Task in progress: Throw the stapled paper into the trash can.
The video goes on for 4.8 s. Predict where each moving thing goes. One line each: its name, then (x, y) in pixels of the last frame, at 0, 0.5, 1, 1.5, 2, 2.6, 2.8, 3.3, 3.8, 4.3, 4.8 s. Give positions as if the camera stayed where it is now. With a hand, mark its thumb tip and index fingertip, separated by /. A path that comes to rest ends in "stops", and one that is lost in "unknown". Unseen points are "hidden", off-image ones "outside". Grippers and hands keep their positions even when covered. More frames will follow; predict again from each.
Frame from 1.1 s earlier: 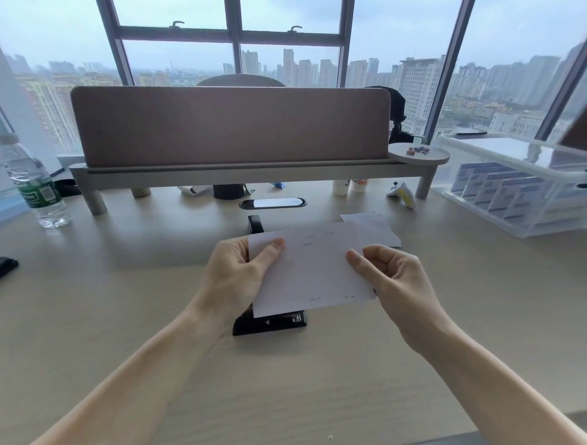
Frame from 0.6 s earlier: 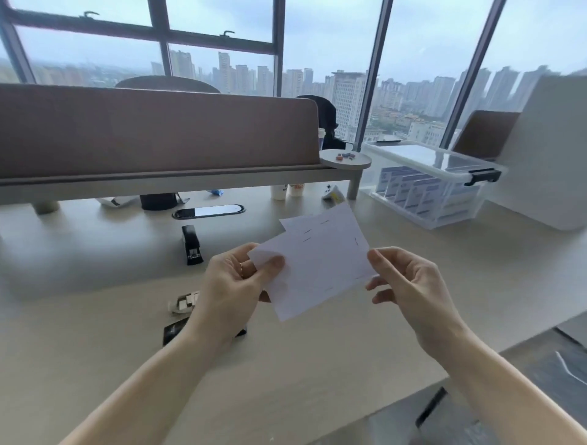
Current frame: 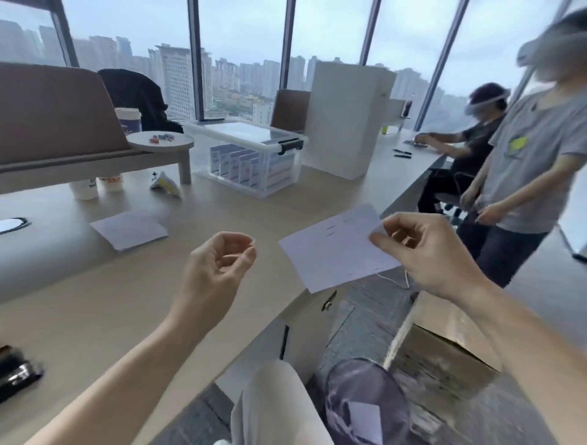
stapled white paper sheet: (339, 248) (433, 312) (403, 370) (376, 411) (365, 430) (365, 430) hidden hidden hidden hidden hidden
large black stapler: (13, 376) (13, 376) (13, 376) (13, 376) (13, 376) (13, 376) (13, 376) (13, 376) outside outside outside
left hand: (254, 250)/(254, 247) (357, 273)/(362, 274) (384, 284)/(388, 279) (366, 323)/(369, 319) (358, 337)/(360, 333) (374, 248)/(379, 239) (328, 207)/(334, 194) outside outside outside outside
right hand: (369, 234)/(370, 241) (461, 295)/(463, 300) (426, 345)/(429, 353) (393, 387)/(399, 395) (381, 394)/(389, 399) (418, 250)/(414, 243) (411, 196)/(396, 188) (68, 204)/(57, 192) outside outside outside

